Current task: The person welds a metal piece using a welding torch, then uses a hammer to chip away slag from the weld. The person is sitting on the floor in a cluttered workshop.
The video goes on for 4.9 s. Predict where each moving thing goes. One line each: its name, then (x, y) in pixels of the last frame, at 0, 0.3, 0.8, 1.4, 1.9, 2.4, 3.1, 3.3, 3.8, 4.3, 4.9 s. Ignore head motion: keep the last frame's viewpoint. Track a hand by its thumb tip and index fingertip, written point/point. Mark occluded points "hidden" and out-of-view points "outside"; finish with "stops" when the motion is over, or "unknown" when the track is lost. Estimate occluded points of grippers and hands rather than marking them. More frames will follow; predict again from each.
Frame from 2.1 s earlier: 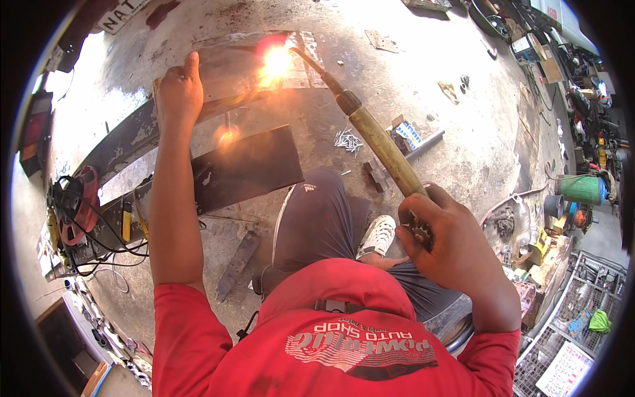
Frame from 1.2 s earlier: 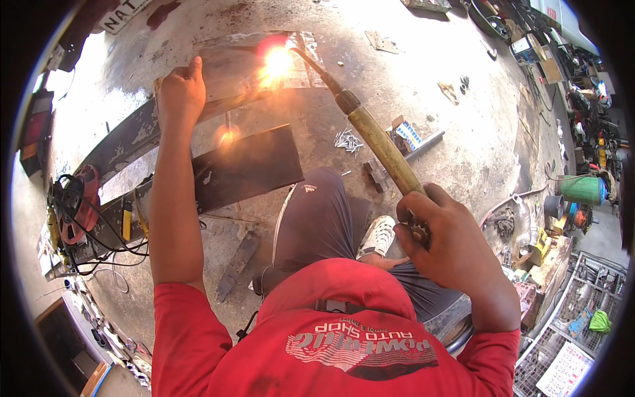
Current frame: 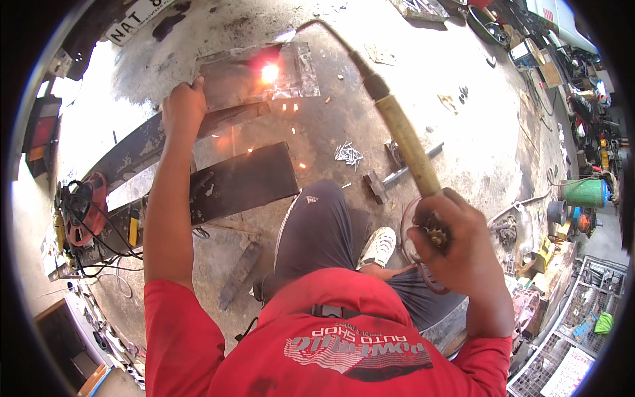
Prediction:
gas welding torch with brass handle: (397, 123) (376, 139) (362, 143) (357, 143) stops
right hand: (416, 233)/(423, 217) (403, 238)/(408, 221) (393, 233)/(398, 217) (390, 230)/(392, 216) (389, 229)/(393, 217) (391, 230)/(392, 216) (389, 229)/(392, 215) (390, 229)/(393, 215) (388, 227)/(392, 213) stops

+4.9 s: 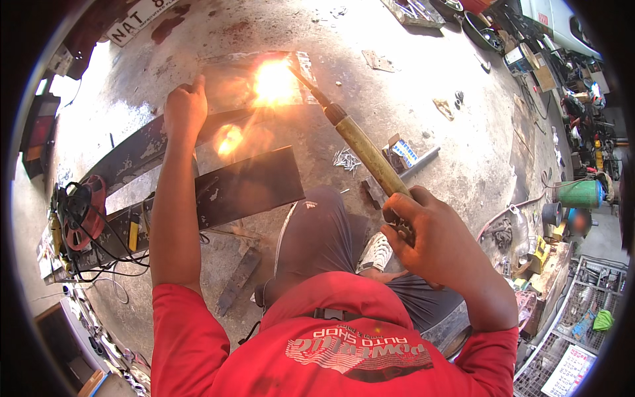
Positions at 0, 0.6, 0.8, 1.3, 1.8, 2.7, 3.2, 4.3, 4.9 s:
gas welding torch with brass handle: (360, 146) (454, 107) (435, 122) (420, 126) (471, 112) (360, 147) (352, 147) hidden (353, 145)
scorched sheet metal panel: (255, 82) (253, 72) (251, 81) (251, 70) (252, 64) (248, 77) stops
left hand: (202, 77)/(193, 95) (204, 71)/(195, 85) (198, 84)/(186, 93) (195, 76)/(185, 80) (192, 75)/(183, 76) (188, 84)/(192, 88) (194, 86)/(200, 88) (191, 88)/(195, 85) (199, 78)/(200, 87)
right hand: (390, 230)/(393, 214) (451, 226)/(461, 215) (441, 235)/(450, 222) (432, 236)/(441, 222) (457, 227)/(468, 218) (386, 231)/(389, 217) (381, 225)/(383, 212) unknown

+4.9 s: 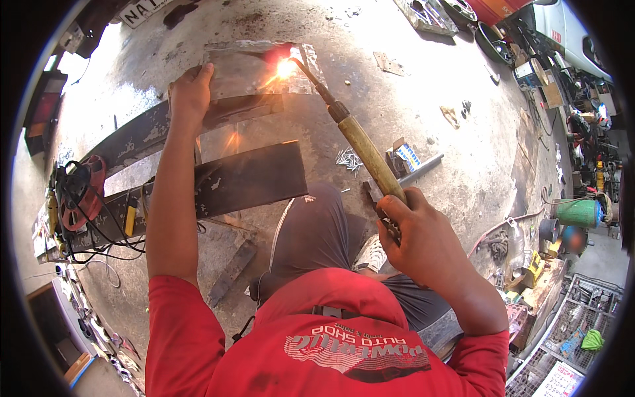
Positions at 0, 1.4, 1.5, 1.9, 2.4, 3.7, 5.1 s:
gas welding torch with brass handle: (360, 144) (363, 146) (363, 146) (363, 146) (362, 147) (415, 126) (468, 161)
scorched sheet metal panel: (261, 69) (262, 70) (262, 70) (263, 70) (261, 69) (262, 64) (259, 30)
left hand: (209, 65)/(209, 74) (212, 70)/(209, 75) (211, 70)/(208, 75) (212, 71)/(210, 76) (212, 71)/(209, 78) (205, 58)/(209, 66) (157, 67)/(153, 57)
right hand: (384, 225)/(388, 211) (387, 228)/(390, 216) (387, 228)/(391, 216) (386, 228)/(389, 215) (385, 229)/(390, 216) (415, 225)/(422, 213) (432, 226)/(442, 221)

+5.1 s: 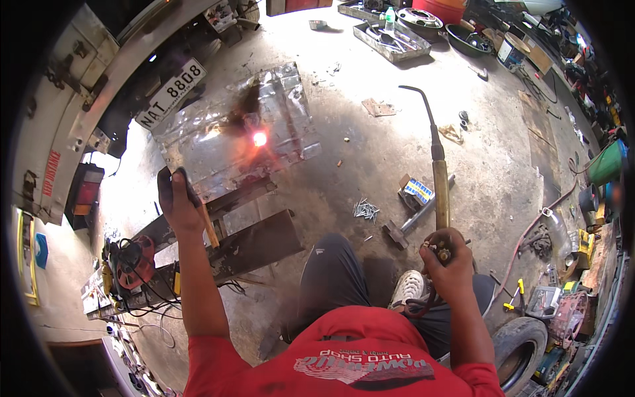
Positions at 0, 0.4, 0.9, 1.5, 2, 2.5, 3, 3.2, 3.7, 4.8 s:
gas welding torch with brass handle: (440, 179) (436, 187) (337, 209) (329, 209) stops
scorched sheet metal panel: (239, 131) (234, 127) (242, 143) (248, 146) stops
left hand: (177, 173)/(173, 166) (184, 156)/(186, 152) (205, 165)/(202, 165) (209, 164)/(207, 163) stops
right hand: (423, 251)/(432, 244) (416, 260)/(425, 251) (357, 274)/(360, 262) (347, 268)/(349, 258) stops

